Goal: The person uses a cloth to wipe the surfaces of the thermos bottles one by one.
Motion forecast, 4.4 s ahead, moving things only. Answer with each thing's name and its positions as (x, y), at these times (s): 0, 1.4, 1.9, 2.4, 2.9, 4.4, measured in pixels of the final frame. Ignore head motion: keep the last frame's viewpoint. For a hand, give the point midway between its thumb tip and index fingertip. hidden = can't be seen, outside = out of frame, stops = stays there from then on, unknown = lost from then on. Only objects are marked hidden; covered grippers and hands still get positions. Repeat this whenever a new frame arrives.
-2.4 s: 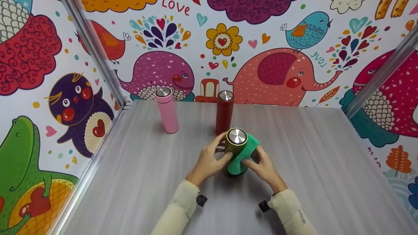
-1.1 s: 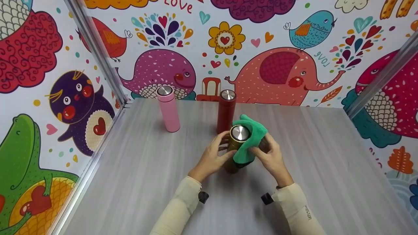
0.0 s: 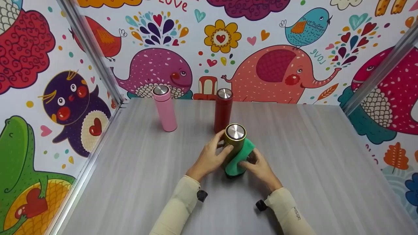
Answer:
gold thermos bottle: (233, 149) (232, 153) (233, 151) (232, 151) (233, 151) (230, 158)
green cloth: (240, 157) (247, 142) (242, 157) (241, 160) (247, 145) (235, 133)
right hand: (241, 155) (247, 143) (243, 155) (242, 157) (247, 144) (234, 141)

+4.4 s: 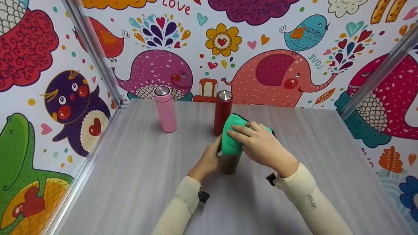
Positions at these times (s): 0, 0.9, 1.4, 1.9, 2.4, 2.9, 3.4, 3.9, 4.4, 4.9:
gold thermos bottle: (230, 159) (229, 162) (231, 158) (231, 153) (228, 146) (212, 141) (211, 141) (208, 137) (213, 142) (213, 143)
green cloth: (235, 134) (243, 135) (237, 133) (248, 139) (272, 149) (264, 143) (254, 149) (252, 156) (252, 142) (252, 142)
left hand: (229, 145) (228, 145) (230, 145) (231, 144) (216, 141) (189, 141) (189, 142) (187, 140) (191, 143) (191, 144)
right hand: (234, 142) (232, 148) (238, 141) (252, 146) (278, 148) (272, 146) (258, 147) (257, 158) (260, 148) (260, 142)

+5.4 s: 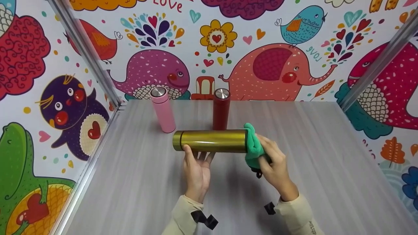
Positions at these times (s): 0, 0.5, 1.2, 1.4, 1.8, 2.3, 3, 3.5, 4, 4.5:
gold thermos bottle: (210, 141) (208, 141) (212, 146) (211, 145) (206, 138) (232, 107) (270, 107) stops
green cloth: (253, 148) (248, 152) (251, 142) (253, 145) (249, 156) (255, 170) (267, 172) (268, 173) (271, 171) (275, 164)
left hand: (189, 145) (187, 145) (191, 149) (189, 148) (183, 141) (219, 105) (271, 98) (270, 102) (261, 114) (214, 167)
right hand: (257, 147) (255, 156) (258, 143) (258, 145) (255, 158) (260, 168) (271, 170) (273, 171) (275, 168) (280, 163)

